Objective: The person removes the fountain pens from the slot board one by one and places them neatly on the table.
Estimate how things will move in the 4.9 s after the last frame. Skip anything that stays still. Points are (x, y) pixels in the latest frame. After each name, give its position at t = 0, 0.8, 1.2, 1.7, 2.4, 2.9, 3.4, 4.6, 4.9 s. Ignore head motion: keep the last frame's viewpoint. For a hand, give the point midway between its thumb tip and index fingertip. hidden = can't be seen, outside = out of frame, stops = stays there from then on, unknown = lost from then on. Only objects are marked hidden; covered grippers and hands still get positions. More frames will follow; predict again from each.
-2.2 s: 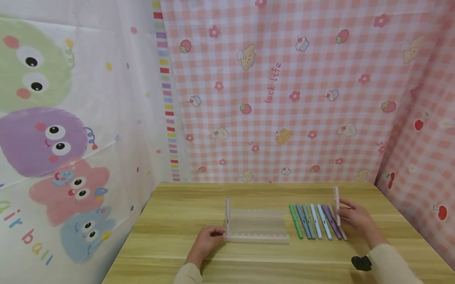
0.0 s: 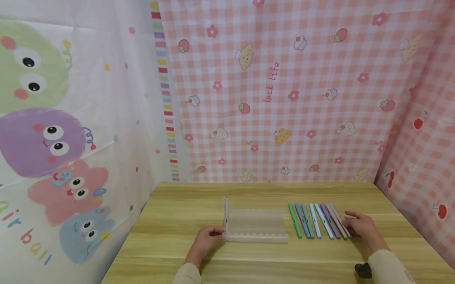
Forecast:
pale lilac-pink fountain pen: (226, 215) (226, 215) (226, 215) (226, 215) (226, 215) (226, 215) (227, 215) (229, 209) (229, 203)
right hand: (338, 212) (316, 196) (295, 188) (269, 188) (239, 209) (232, 215) (226, 215) (227, 209) (228, 203)

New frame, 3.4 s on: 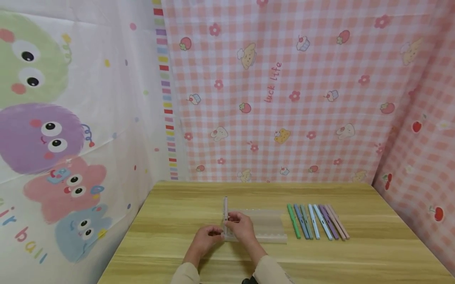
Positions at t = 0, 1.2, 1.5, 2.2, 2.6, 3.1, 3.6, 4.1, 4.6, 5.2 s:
pale lilac-pink fountain pen: (226, 215) (228, 209) (229, 203) (259, 190) (275, 189) (293, 190) (314, 194) (330, 199) (343, 207) hidden
right hand: (225, 215) (226, 209) (228, 203) (257, 185) (272, 184) (290, 186) (308, 191) (325, 195) (338, 203) unknown

